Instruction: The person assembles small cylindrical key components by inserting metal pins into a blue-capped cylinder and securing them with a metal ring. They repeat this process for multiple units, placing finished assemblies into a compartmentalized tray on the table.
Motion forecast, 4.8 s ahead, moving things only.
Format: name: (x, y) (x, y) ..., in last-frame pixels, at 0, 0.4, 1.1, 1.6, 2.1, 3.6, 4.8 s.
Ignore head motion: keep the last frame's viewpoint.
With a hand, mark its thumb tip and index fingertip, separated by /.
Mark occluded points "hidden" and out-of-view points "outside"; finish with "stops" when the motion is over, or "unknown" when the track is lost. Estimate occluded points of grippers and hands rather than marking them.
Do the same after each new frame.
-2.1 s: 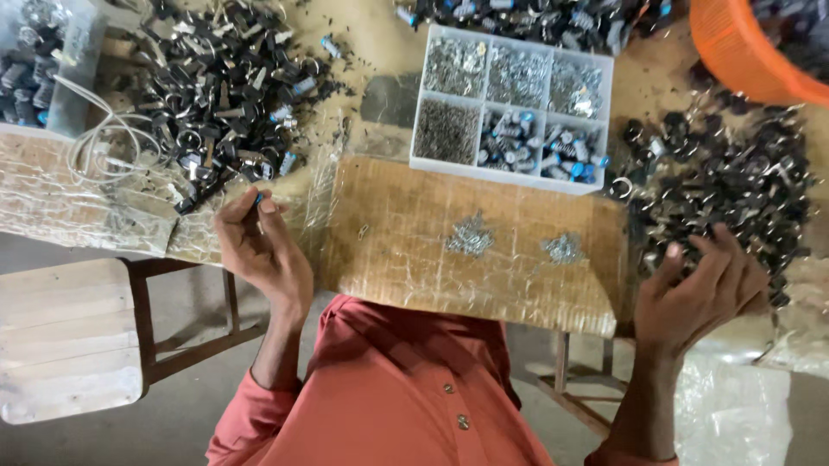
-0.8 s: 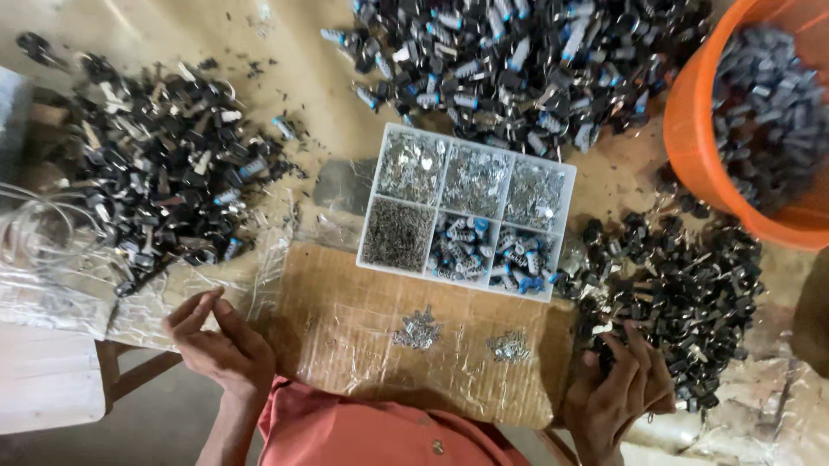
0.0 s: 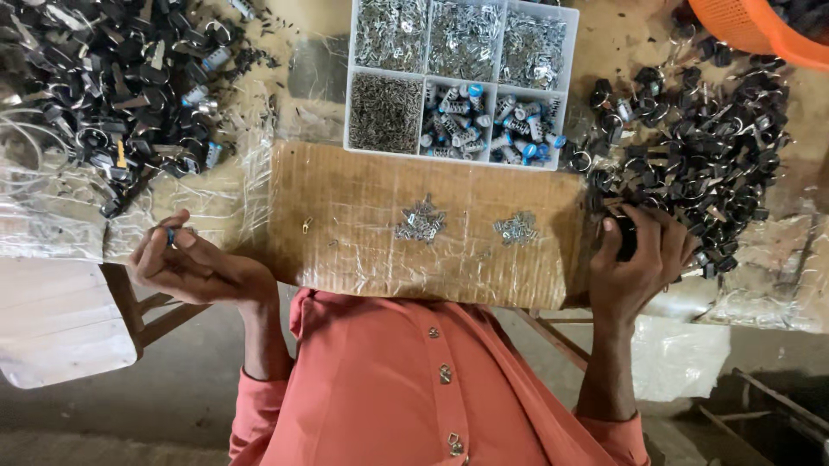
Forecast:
blue-capped lock cylinder: (172, 237) (172, 230) (177, 253) (267, 247) (254, 254) (430, 338) (431, 325)
left hand: (177, 236)/(167, 233) (164, 240)/(156, 231) (168, 261)/(165, 252) (258, 239)/(251, 238) (247, 254)/(237, 247) (427, 339)/(421, 328) (429, 331)/(435, 320)
right hand: (609, 215)/(622, 212) (663, 211)/(678, 217) (595, 232)/(600, 225) (625, 271)/(621, 277) (412, 292)/(399, 283) (466, 311)/(485, 279) (442, 323)/(452, 318)

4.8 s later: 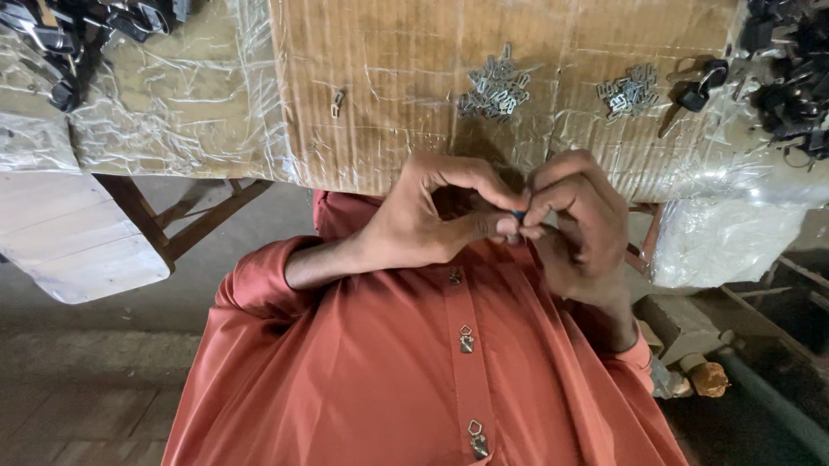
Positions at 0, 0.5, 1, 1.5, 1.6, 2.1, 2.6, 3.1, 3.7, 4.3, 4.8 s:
blue-capped lock cylinder: (518, 223) (464, 194) (502, 190) (492, 216) (490, 213) (512, 194) (507, 224) (452, 176) (486, 181) (493, 199) (469, 182)
left hand: (513, 230)/(525, 215) (462, 189)/(471, 174) (492, 192)/(505, 168) (495, 227)/(485, 212) (497, 215)/(492, 196) (505, 199)/(517, 176) (500, 229)/(512, 203) (448, 178)/(450, 158) (475, 191)/(487, 162) (492, 211)/(497, 197) (461, 198)/(466, 165)
right hand: (524, 219)/(544, 212) (502, 201)/(506, 190) (523, 181)/(522, 186) (541, 222)/(562, 183) (531, 199)/(536, 190) (551, 199)/(558, 202) (494, 224)/(530, 205) (473, 198)/(486, 171) (531, 188)/(538, 185) (518, 197)/(519, 201) (490, 207)/(483, 180)

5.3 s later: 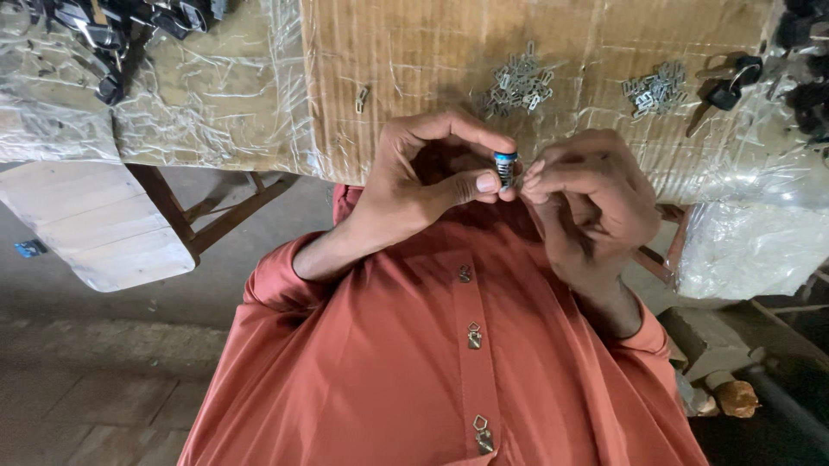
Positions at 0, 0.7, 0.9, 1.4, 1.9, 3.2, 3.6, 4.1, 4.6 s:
blue-capped lock cylinder: (505, 170) (508, 177) (512, 242) (506, 162) (512, 174) hidden hidden hidden hidden
pair of black-headed keys on a ring: (727, 91) (727, 91) (727, 91) (730, 89) (561, 175) hidden hidden hidden hidden
blue-capped lock cylinder: hidden hidden hidden hidden hidden hidden (493, 97) (445, 109) (430, 102)
left hand: (495, 179)/(506, 145) (509, 197)/(511, 166) (493, 248)/(512, 225) (494, 171)/(502, 138) (494, 177)/(507, 160) (428, 176)/(446, 157) (443, 134)/(460, 85) (440, 139)/(444, 86) (416, 115)/(417, 71)
right hand: (528, 172)/(540, 175) (526, 179)/(532, 182) (519, 245)/(542, 198) (733, 105)/(751, 112) (569, 196)/(582, 181) outside (502, 71)/(494, 69) outside outside

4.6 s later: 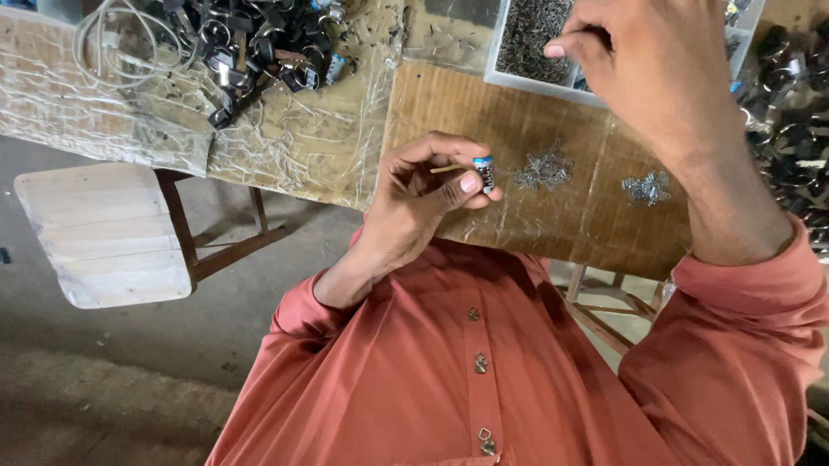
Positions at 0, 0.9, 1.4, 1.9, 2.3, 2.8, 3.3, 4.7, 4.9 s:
left hand: (473, 181)/(479, 150) (470, 169)/(479, 138) (472, 174)/(482, 145) (473, 180)/(475, 159) (462, 181)/(479, 162) (477, 184)/(483, 159) (489, 186)/(491, 164) (460, 181)/(464, 151) (466, 173)/(472, 146)
right hand: (557, 46)/(570, 46) (580, 42)/(581, 39) (500, 153)/(533, 106) (492, 158)/(537, 120) (500, 162)/(529, 129) (512, 167)/(533, 127) (522, 165)/(548, 130) (570, 16)/(575, 28) (568, 40)/(575, 44)

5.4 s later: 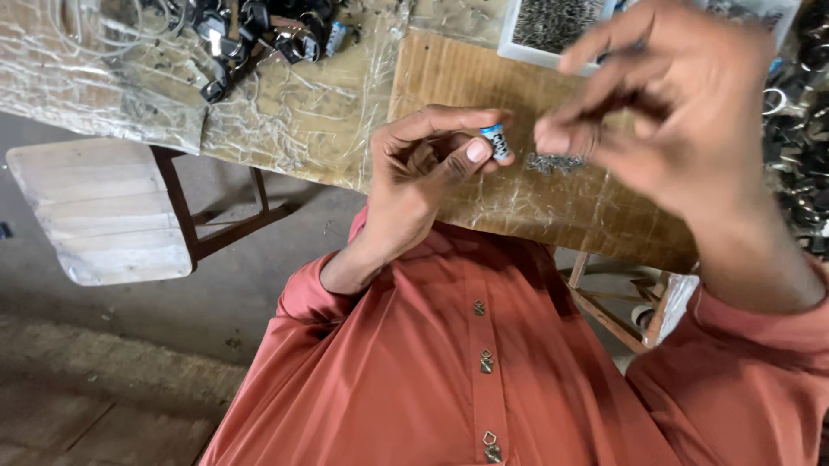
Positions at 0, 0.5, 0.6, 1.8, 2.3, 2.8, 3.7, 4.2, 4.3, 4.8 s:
blue-capped lock cylinder: (496, 142) (492, 144) (499, 154) (508, 155) (418, 191) (436, 176) (465, 208) (483, 216) (502, 225) (550, 234)
left hand: (482, 150)/(492, 123) (489, 155)/(487, 130) (490, 162)/(491, 134) (492, 161)/(502, 134) (409, 187)/(411, 182) (420, 172)/(423, 161) (461, 203)/(460, 190) (480, 207)/(483, 194) (504, 213)/(507, 201) (551, 229)/(556, 216)
right hand: (552, 111)/(577, 49) (521, 134)/(557, 87) (522, 133)/(553, 89) (555, 45)/(595, 32) unknown

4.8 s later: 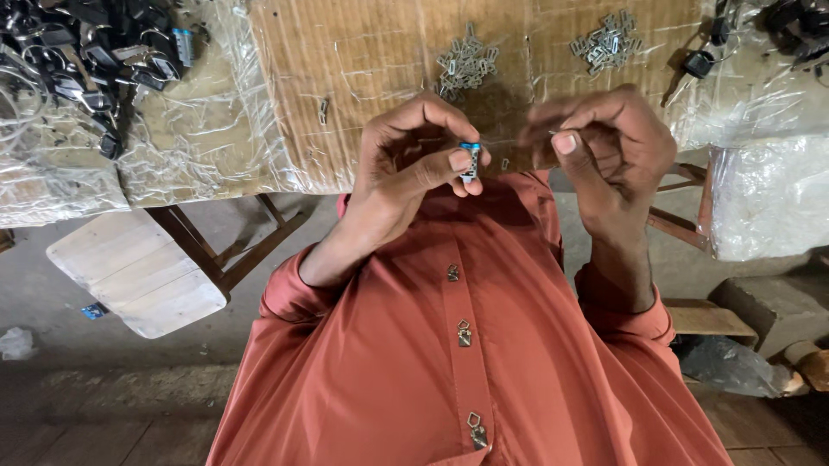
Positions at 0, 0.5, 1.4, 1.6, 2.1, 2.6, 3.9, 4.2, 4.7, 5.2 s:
blue-capped lock cylinder: (469, 160) (483, 153) (499, 212) (479, 197) (532, 182) (519, 205) (526, 173) (511, 212) (324, 177) (269, 190)
small brass lock wafer: (324, 111) (324, 111) (324, 111) (324, 111) (324, 111) (324, 111) (324, 111) (324, 111) (361, 146) (394, 178)
left hand: (467, 155)/(470, 138) (470, 150)/(481, 128) (500, 208)/(492, 196) (484, 190)/(479, 180) (517, 179)/(528, 161) (521, 209)/(519, 199) (511, 174)/(524, 148) (498, 210)/(514, 198) (313, 176)/(311, 166) (260, 189)/(260, 173)
right hand: (564, 136)/(568, 133) (537, 142)/(541, 140) (549, 167)/(575, 141) (575, 162)/(577, 161) (564, 174)/(576, 178) (554, 171)/(594, 125) (548, 173)/(553, 173) (528, 211)/(536, 203) (496, 129)/(498, 130) (386, 203)/(370, 179)

